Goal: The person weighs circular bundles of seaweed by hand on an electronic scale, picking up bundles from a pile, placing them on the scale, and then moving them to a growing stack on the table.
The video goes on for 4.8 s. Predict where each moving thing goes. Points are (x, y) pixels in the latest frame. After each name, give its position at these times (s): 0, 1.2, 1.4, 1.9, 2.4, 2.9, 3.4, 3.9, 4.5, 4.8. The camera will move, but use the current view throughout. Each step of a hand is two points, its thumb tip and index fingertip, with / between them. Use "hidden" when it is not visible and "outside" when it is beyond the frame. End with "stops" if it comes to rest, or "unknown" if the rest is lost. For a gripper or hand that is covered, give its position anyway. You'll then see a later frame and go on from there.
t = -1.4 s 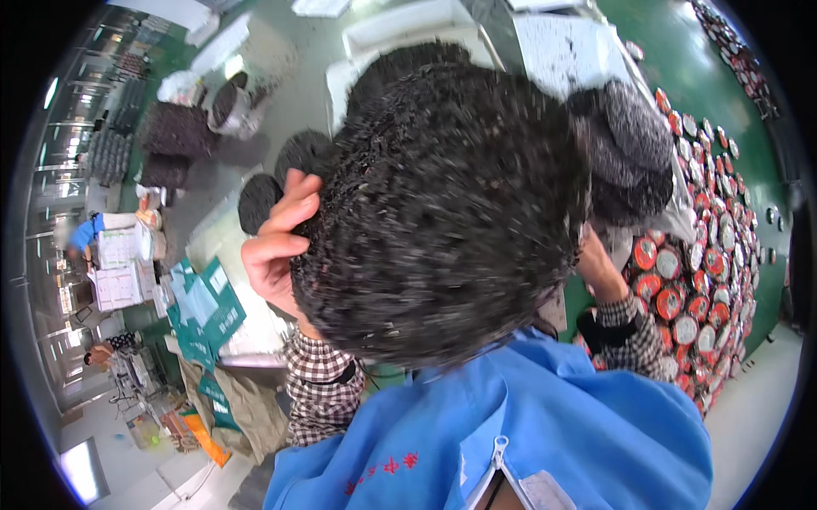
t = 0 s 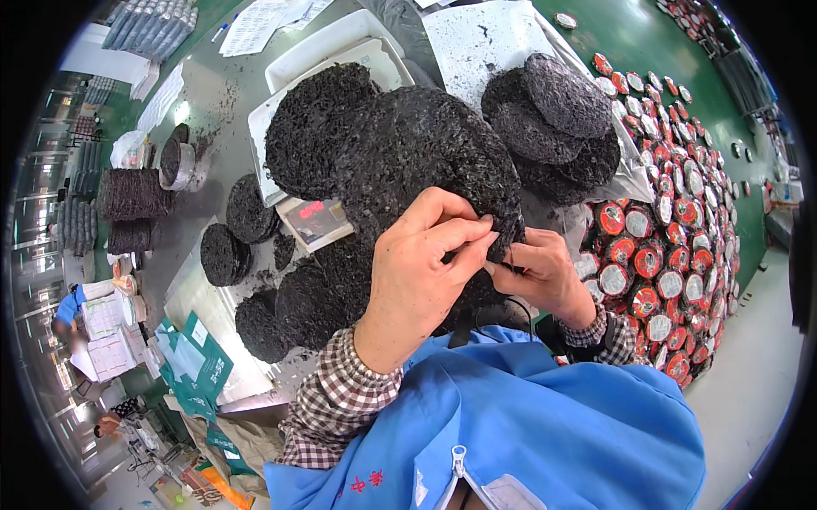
stack of dried seaweed discs: (317, 127) (317, 127) (317, 127) (317, 127) (317, 127) (317, 127) (225, 213) (203, 249) (237, 295) (210, 232)
few dried seaweed discs: (428, 172) (422, 198) (479, 212) (496, 234) (499, 254) (440, 239) (440, 239) hidden hidden hidden
dried seaweed disc: hidden hidden hidden (376, 257) (386, 288) (364, 303) (354, 307) stops
left hand: (484, 237)/(482, 226) (296, 52)/(286, 25) (471, 271)/(474, 169) (254, 219)/(239, 217) (354, 284)/(337, 272) (335, 280)/(312, 263) (229, 231)/(224, 226) (209, 275)/(199, 265) (227, 310)/(222, 290) (207, 252)/(211, 253)
right hand: (490, 270)/(502, 265) (516, 237)/(534, 248) (541, 232)/(539, 232) (533, 232)/(525, 226) (517, 257)/(503, 243) (427, 184)/(433, 123) (294, 159)/(308, 131) (276, 180)/(279, 169) (249, 257)/(262, 215) (260, 249)/(263, 242)

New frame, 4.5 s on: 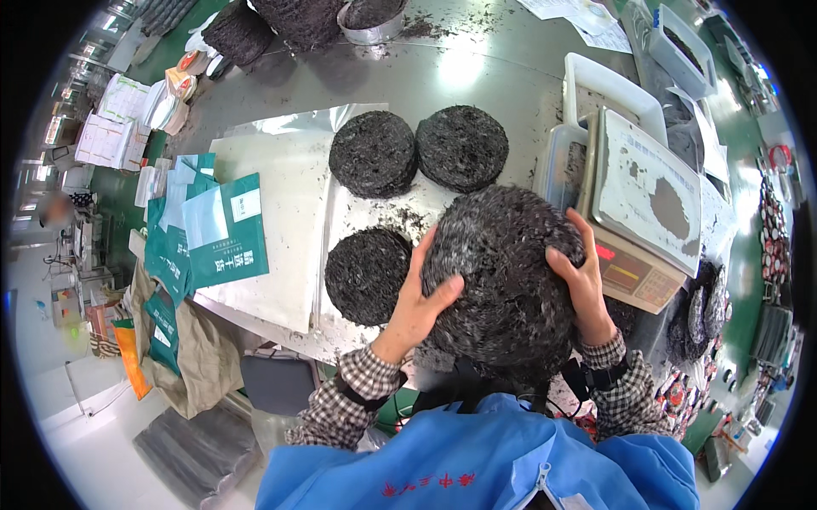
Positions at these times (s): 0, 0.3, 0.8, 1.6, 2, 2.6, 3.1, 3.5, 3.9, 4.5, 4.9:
stack of dried seaweed discs: (502, 274) (410, 127) (417, 123) stops
stack of dried seaweed discs: (369, 274) (369, 274) (377, 268) (648, 373) (668, 374) (682, 391) (681, 340) (679, 333) (670, 339) (682, 337) (682, 331)
dried seaweed disc: hidden hidden hidden (600, 321) (674, 329) (705, 276) stops
dried seaweed disc: hidden hidden hidden hidden hidden hidden (642, 196) (660, 212) (660, 212) (660, 212) hidden
dried seaweed disc: hidden hidden hidden hidden hidden hidden hidden hidden hidden (701, 336) (713, 272)
left hand: (461, 275)/(428, 224) (381, 142)/(363, 140) (344, 261)/(335, 265) (615, 420)/(627, 376) (672, 393)/(671, 374) (682, 391)/(709, 348) (651, 220)/(634, 202) (695, 339)/(703, 332) (707, 320)/(710, 317) (682, 392)/(694, 351) (653, 271)/(655, 251)
right hand: (551, 250)/(566, 211) (505, 222)/(498, 211) (538, 308)/(535, 297) (653, 392)/(638, 348) (672, 401)/(670, 368) (663, 429)/(670, 403) (676, 390)/(679, 355) (677, 390)/(680, 347) (680, 392)/(675, 353) (682, 395)/(681, 357) (685, 392)/(685, 359)

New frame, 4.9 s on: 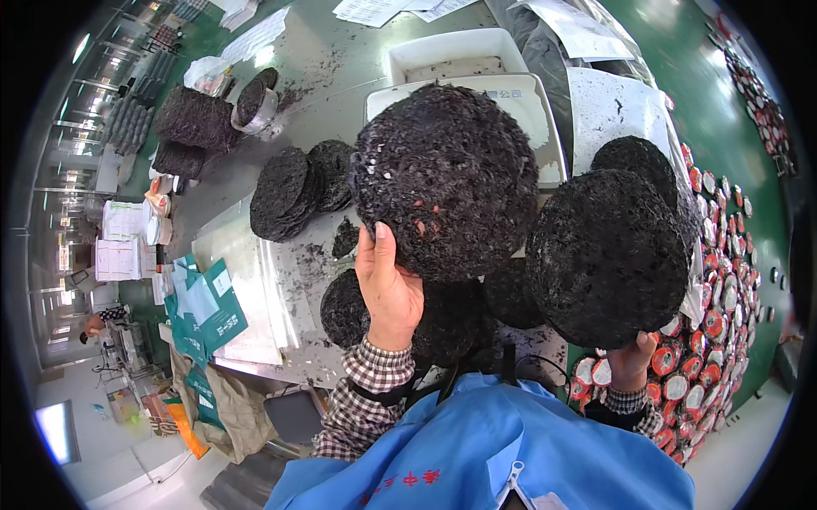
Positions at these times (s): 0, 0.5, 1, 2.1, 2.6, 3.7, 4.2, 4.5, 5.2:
stack of dried seaweed discs: (606, 259) (595, 263) (574, 258) (565, 262) (572, 257) (578, 263) (582, 269) (538, 302) (510, 313)
dried seaweed disc: (444, 181) (449, 148) (497, 164) hidden hidden hidden hidden hidden hidden
dried seaweed disc: hidden hidden (629, 279) (469, 157) hidden hidden hidden hidden hidden
dried seaweed disc: hidden hidden hidden (591, 278) (450, 143) (481, 155) hidden hidden hidden
dried seaweed disc: hidden hidden hidden hidden hidden (613, 266) (451, 142) (451, 142) hidden
left hand: (379, 226)/(390, 203) (380, 184)/(357, 169) (539, 327)/(549, 276) (578, 359)/(588, 320) (378, 164)/(374, 153) (540, 303)/(547, 288) (542, 338)/(542, 258) (473, 331)/(471, 307) (376, 225)/(374, 210)
right hand: (638, 339)/(635, 292) (632, 346)/(627, 297) (619, 345)/(613, 287) (609, 348)/(597, 291) (615, 327)/(610, 285) (612, 336)/(616, 296) (599, 342)/(605, 304) (569, 342)/(565, 305) (529, 326)/(531, 293)

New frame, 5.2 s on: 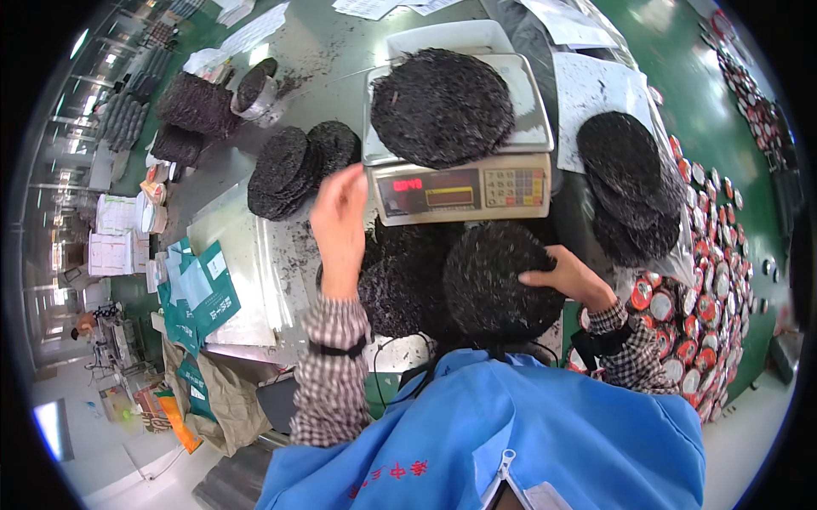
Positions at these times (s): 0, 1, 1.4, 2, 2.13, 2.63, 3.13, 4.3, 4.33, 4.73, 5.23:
stack of dried seaweed discs: (442, 108) (441, 104) (458, 97) (258, 187) (254, 180) (249, 160) stops
stack of dried seaweed discs: (346, 278) (346, 278) (346, 278) (346, 278) (346, 278) (347, 280) (432, 271) (555, 201) (556, 200) (586, 190) (584, 200)
dried seaweed disc: hidden hidden hidden hidden hidden hidden hidden (556, 195) (556, 195) (438, 120) (448, 122)
left hand: (374, 178)/(372, 168) (349, 30)/(322, 9) (338, 108)/(356, 113) (246, 208)/(252, 208) (248, 200)/(252, 197) (344, 294)/(329, 274) (474, 346)/(447, 310) (557, 241)/(553, 191) (563, 241)/(558, 175) (389, 120)/(358, 111) (563, 277)/(581, 216)
right hand: (523, 281)/(522, 252) (462, 173)/(448, 125) (527, 64)/(530, 62) (424, 197)/(416, 180) (454, 242)/(451, 235) (464, 275)/(460, 267) (512, 285)/(459, 268) (602, 240)/(572, 205) (599, 238)/(570, 203) (610, 264)/(603, 216) (614, 271)/(599, 233)

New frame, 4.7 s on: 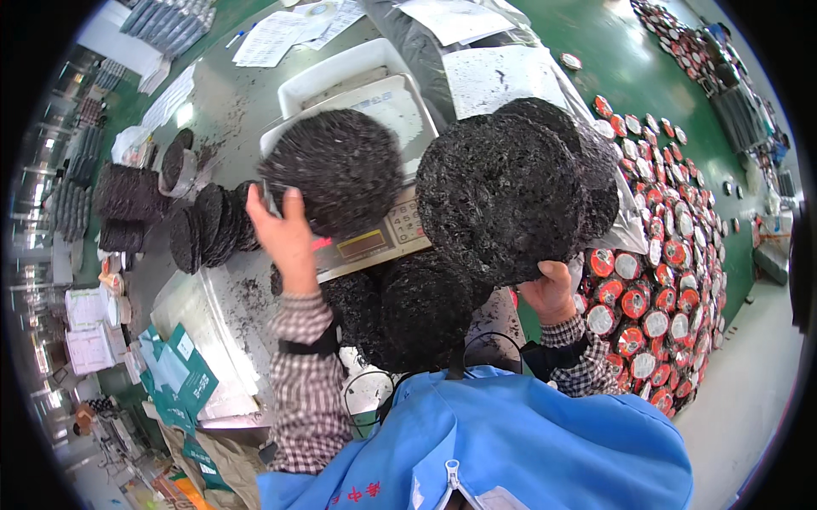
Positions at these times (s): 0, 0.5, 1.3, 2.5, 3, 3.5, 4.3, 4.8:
stack of dried seaweed discs: (500, 200) (504, 209) (518, 201) (492, 208) (455, 165) (500, 215) (469, 160) (512, 243)
dried seaweed disc: hidden (497, 207) (356, 157) (325, 170) hidden hidden hidden hidden
dried seaweed disc: hidden hidden hidden (478, 202) (337, 170) (326, 172) hidden hidden
dried seaweed disc: hidden hidden hidden hidden hidden (492, 215) (348, 170) (318, 180)
left hand: (283, 188)/(256, 183) (489, 300)/(492, 236) (332, 224)/(323, 206) (479, 291)/(479, 247) (295, 189)/(275, 176) (485, 301)/(484, 248) (305, 182)/(284, 166) (510, 328)/(505, 263)
right hand: (543, 270)/(527, 221) (548, 277)/(529, 236) (549, 275)/(537, 231) (523, 288)/(518, 264) (461, 250)/(465, 209) (520, 291)/(525, 247) (482, 243)/(472, 216) (533, 334)/(538, 269)

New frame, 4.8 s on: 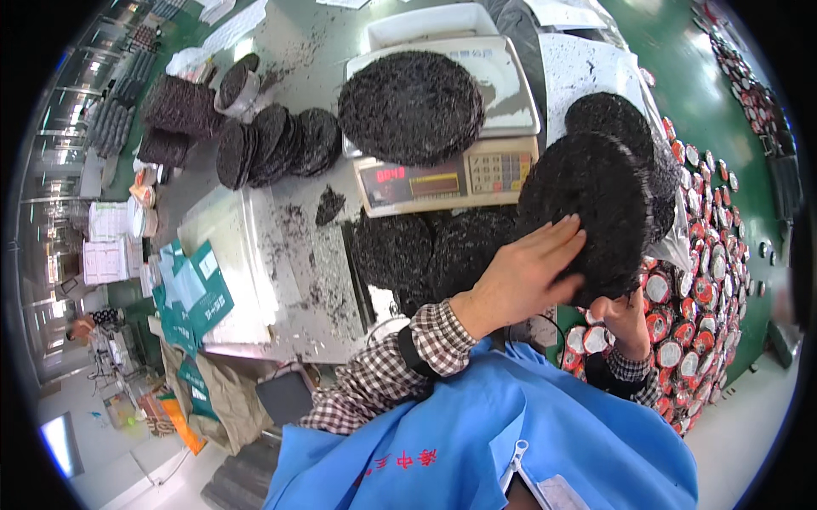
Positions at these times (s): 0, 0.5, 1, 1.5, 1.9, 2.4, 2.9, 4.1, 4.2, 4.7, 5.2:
stack of dried seaweed discs: (583, 217) (587, 194) (588, 209) (529, 1) (625, 142) (486, 286) (569, 291) (571, 276) (547, 286) (618, 278) (585, 266)
dried seaweed disc: (582, 217) (437, 119) (403, 111) stops
dried seaweed disc: hidden hidden hidden (393, 246) (396, 246) (411, 259) (448, 274) (463, 295) (545, 293) hidden hidden
dried seaweed disc: hidden hidden hidden hidden hidden hidden hidden hidden (453, 309) (458, 259) (412, 244)
left hand: (570, 297)/(580, 231) (415, 154)/(401, 138) (457, 217)/(466, 201) (426, 297)/(422, 283) (385, 258)/(361, 258) (481, 361)/(483, 335) (464, 324)/(458, 291) (476, 358)/(475, 336) (537, 361)/(571, 341) (459, 308)/(461, 280) (351, 314)/(370, 302)
right hand: (587, 310)/(600, 250) (599, 255)/(607, 221) (622, 264)/(621, 236) (555, 4)/outside (666, 163)/(688, 126) (508, 281)/(493, 272) (604, 286)/(606, 283) (614, 292)/(640, 254) (621, 302)/(599, 267) (651, 302)/(648, 288) (606, 288)/(613, 267)

